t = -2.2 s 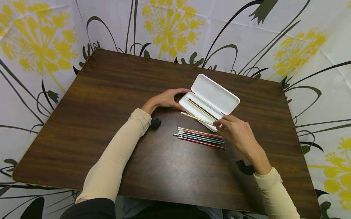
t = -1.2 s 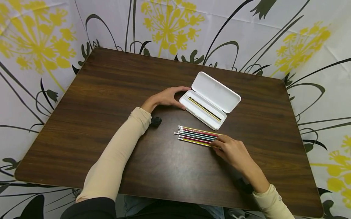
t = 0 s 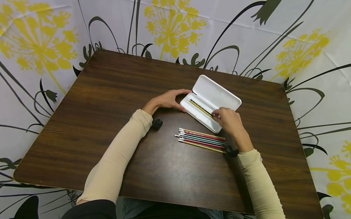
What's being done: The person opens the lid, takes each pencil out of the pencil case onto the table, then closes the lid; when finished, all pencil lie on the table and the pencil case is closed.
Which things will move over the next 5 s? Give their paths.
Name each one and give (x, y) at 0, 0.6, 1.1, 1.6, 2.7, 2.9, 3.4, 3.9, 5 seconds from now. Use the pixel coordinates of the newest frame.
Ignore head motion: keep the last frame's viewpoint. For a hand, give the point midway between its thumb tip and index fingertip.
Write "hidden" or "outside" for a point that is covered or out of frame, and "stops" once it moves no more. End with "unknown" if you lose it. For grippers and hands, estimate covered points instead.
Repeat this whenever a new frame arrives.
black pencil: (206, 111) (212, 99) (209, 118) (203, 137) (203, 151) stops
yellow pencil: (204, 113) (204, 113) (204, 113) (204, 113) (204, 113) (204, 111) (209, 104) (201, 129) (203, 146)
right hand: (205, 117) (214, 109) (213, 125) (208, 143) (209, 117) (208, 118) (217, 114) (216, 134) (213, 146)

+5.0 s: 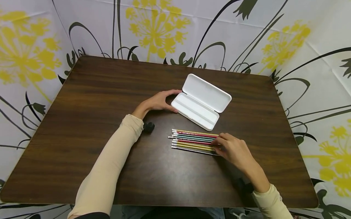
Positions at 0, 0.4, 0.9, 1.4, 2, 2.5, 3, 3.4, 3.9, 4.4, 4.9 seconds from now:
white pencil case: (201, 102) (201, 102) (201, 102) (201, 102) (201, 102) (201, 102) (201, 102) (201, 102) (202, 100) (196, 108) (196, 108)
yellow pencil: hidden hidden (197, 110) (199, 103) (202, 109) (197, 136) (196, 152) stops
right hand: (206, 144) (202, 116) (202, 116) (205, 112) (213, 116) (212, 143) (207, 156) (207, 156) (220, 96) (206, 114) (201, 123)

